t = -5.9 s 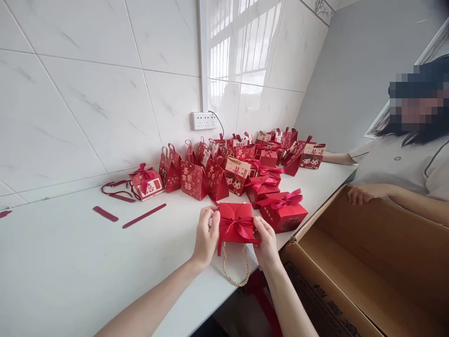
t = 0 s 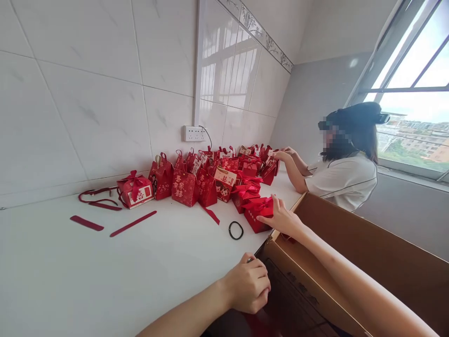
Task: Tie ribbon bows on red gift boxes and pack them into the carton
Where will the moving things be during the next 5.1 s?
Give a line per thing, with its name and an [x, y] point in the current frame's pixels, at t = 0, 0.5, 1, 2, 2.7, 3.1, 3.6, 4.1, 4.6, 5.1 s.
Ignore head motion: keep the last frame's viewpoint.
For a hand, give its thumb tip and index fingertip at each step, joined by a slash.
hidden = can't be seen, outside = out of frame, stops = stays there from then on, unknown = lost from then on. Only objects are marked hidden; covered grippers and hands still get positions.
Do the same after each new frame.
red gift box with ribbon bow: [263, 211] [264, 208] [269, 222] [247, 225] [246, 218] [246, 217] [246, 219] [246, 217] [245, 216] [247, 221]
left hand: [265, 291]/[263, 291] [239, 234]/[243, 230] [268, 199]/[265, 183] [248, 218]/[243, 198] [247, 221]/[239, 203] [247, 220]/[239, 202] [241, 208]/[234, 209] [237, 206]/[231, 216] [235, 206]/[228, 216] [241, 212]/[238, 208]

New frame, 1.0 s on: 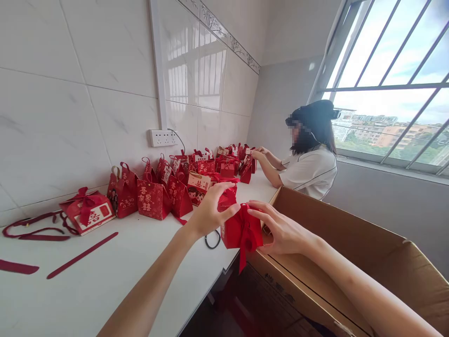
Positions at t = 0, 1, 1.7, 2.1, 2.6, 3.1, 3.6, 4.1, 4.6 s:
red gift box with ribbon bow: [242, 228] [224, 233] [223, 226] [224, 225] [223, 227] [223, 225] [222, 224] [224, 228] [222, 229]
left hand: [237, 205]/[234, 188] [222, 227]/[217, 205] [223, 229]/[214, 211] [224, 228]/[214, 210] [215, 217]/[209, 219] [211, 215]/[205, 227] [209, 216]/[202, 228] [215, 221]/[213, 216] [211, 216]/[205, 225]
right hand: [258, 242]/[244, 211] [243, 228]/[213, 216] [234, 221]/[236, 228] [236, 220]/[239, 225] [235, 222]/[239, 230] stops

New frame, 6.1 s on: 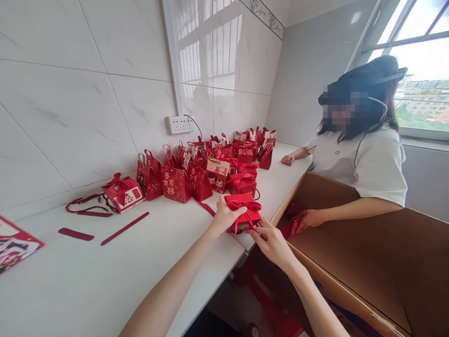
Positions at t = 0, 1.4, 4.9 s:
red gift box with ribbon bow: [242, 213] [245, 219] [314, 219]
right hand: [249, 229]/[244, 237] [252, 234]/[258, 204] [311, 200]/[311, 202]

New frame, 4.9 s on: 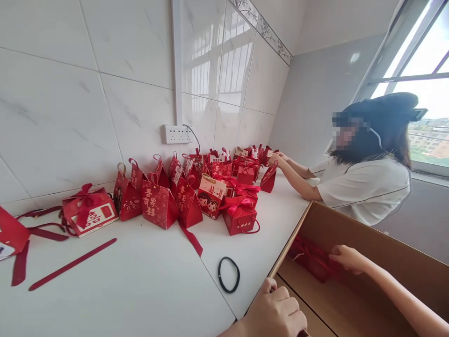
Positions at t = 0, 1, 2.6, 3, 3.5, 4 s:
red gift box with ribbon bow: [328, 267] hidden [333, 320] stops
red bow box with red handle: [240, 216] [243, 226] [157, 319] [157, 319] [199, 329] hidden
black hair tie: [228, 274] [228, 274] [226, 236] stops
left hand: [312, 333]/[298, 324] outside/[306, 314] outside outside [180, 261]/[194, 250] unknown
right hand: [322, 240]/[323, 242] [250, 230]/[262, 208] [227, 247]/[224, 239] [211, 311]/[224, 263] outside/[227, 255] outside/[230, 263]

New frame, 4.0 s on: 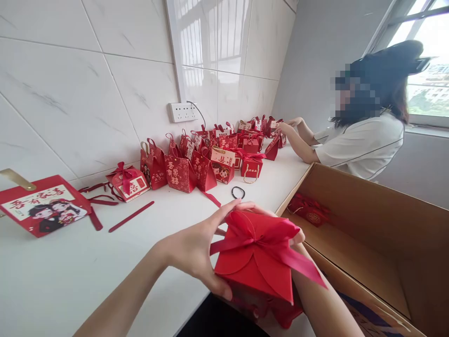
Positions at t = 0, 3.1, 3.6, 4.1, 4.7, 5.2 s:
red bow box with red handle: [257, 256] [325, 211] [339, 225] stops
red gift box with wedding couple picture: [44, 208] [44, 208] [44, 208] [44, 208] [53, 212] [33, 211]
right hand: [286, 226]/[244, 203] [311, 212]/[313, 216] [237, 210]/[232, 208] [172, 219]/[168, 224] [172, 222]/[174, 227] [174, 221]/[170, 227]

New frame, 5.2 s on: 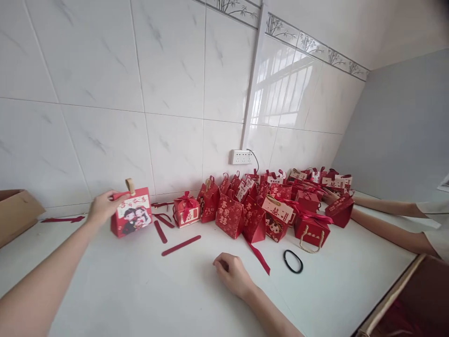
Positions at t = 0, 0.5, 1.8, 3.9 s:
red gift box with wedding couple picture: [132, 213] [234, 235] outside [331, 303]
left hand: [130, 190]/[122, 198] [229, 205]/[217, 208] [340, 298]/[335, 282] [298, 251]/[297, 255]
right hand: [218, 265]/[213, 270] [224, 289]/[250, 248] [311, 317]/[302, 334] outside

